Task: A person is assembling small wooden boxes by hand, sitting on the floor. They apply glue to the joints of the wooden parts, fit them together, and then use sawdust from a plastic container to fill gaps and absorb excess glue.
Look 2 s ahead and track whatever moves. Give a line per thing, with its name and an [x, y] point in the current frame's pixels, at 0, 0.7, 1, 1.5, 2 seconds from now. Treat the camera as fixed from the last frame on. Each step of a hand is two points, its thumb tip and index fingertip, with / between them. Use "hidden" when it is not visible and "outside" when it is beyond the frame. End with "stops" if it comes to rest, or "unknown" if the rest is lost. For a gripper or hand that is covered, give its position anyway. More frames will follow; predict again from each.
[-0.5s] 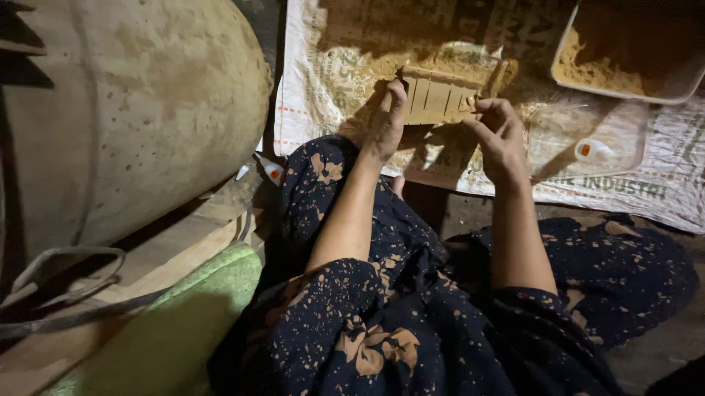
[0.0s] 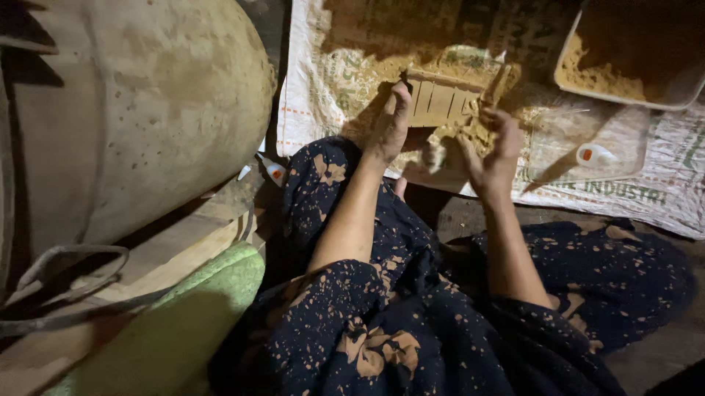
right hand: [458, 134]/[486, 111] [430, 136]/[435, 118] [436, 118]/[470, 85] [505, 128]/[510, 123] [484, 128]/[489, 128]

